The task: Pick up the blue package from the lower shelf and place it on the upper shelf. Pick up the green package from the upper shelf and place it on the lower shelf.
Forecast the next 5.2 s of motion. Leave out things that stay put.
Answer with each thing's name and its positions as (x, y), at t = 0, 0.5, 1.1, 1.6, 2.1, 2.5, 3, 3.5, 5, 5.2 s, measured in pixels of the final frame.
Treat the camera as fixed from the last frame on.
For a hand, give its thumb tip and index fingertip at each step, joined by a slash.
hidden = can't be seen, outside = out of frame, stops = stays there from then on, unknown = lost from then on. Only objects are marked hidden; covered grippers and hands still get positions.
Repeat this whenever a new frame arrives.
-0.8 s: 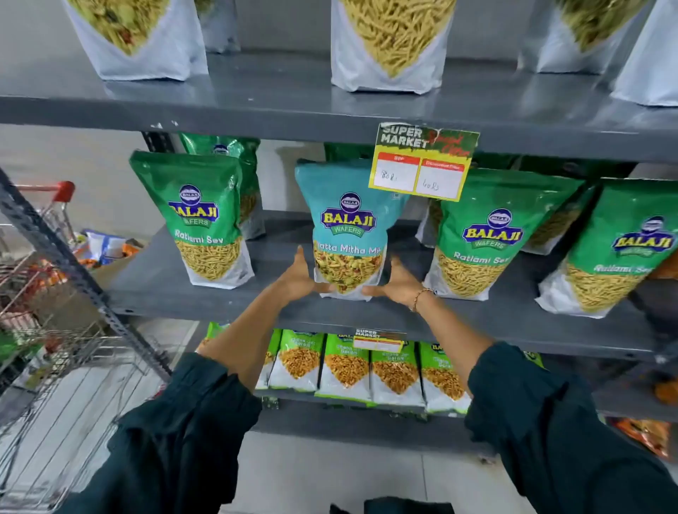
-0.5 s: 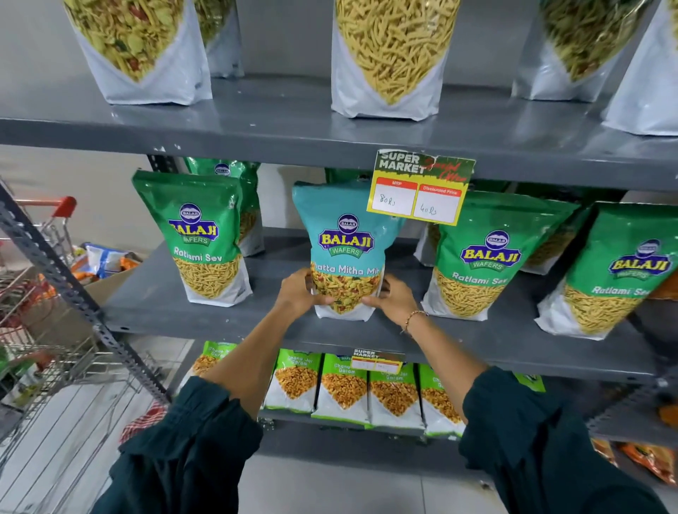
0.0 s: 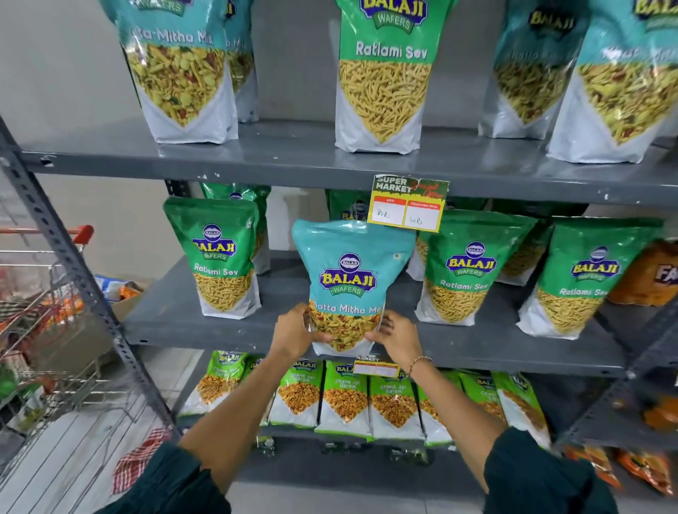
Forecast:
blue Balaji Khatta Mitha Mix snack package: (349, 286) (359, 234) (489, 4) (518, 35) stops
green Balaji Ratlami Sev snack package: (388, 55) (388, 55) (388, 55) (388, 55) (388, 55) (388, 55) (361, 27) outside (322, 259) (323, 264)
left hand: (336, 338)/(314, 318) (339, 317)/(317, 276) (456, 118)/(431, 107) (488, 113)/(462, 106) (444, 93)/(427, 73) (369, 92)/(309, 55) (359, 105)/(320, 87) (344, 99)/(300, 83) (320, 304)/(304, 288) (317, 301)/(302, 307)
right hand: (366, 338)/(371, 320) (384, 308)/(394, 275) (520, 107)/(537, 81) (531, 116)/(545, 98) (537, 97)/(544, 81) (385, 107)/(415, 95) (354, 107)/(381, 94) (358, 101)/(390, 73) (327, 307)/(341, 281) (348, 313)/(359, 303)

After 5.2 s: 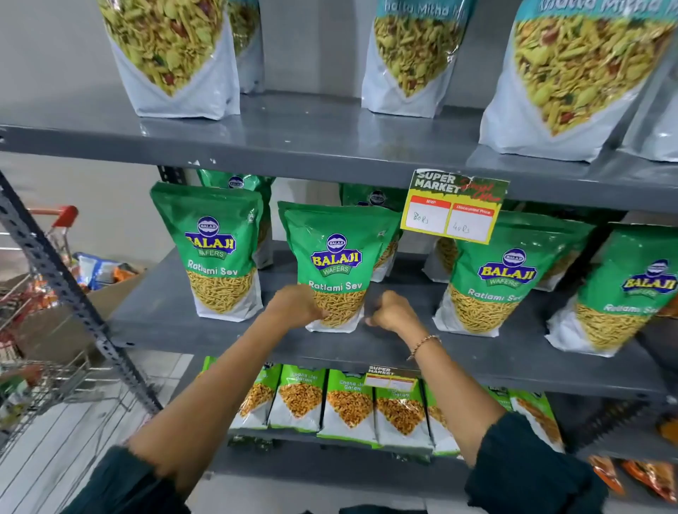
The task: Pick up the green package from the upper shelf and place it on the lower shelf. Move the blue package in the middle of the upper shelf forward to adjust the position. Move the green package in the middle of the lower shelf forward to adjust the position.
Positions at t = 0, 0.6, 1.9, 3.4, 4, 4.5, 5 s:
blue Balaji Khatta Mitha Mix snack package: (577, 53) (577, 53) outside (428, 77) stops
green Balaji Ratlami Sev snack package: (337, 266) (337, 266) (337, 266) (337, 266) (352, 255) (371, 262) (374, 264)
left hand: (328, 310)/(310, 316) (536, 35)/(530, 8) (442, 82)/(391, 89) (290, 311)/(288, 315) (338, 312)/(323, 296) (358, 315)/(343, 294) (357, 315)/(342, 292)
right hand: (362, 322)/(374, 310) (667, 61)/(626, 111) (439, 90)/(461, 66) (367, 343)/(367, 330) (357, 313)/(368, 298) (374, 319)/(386, 300) (374, 322)/(388, 301)

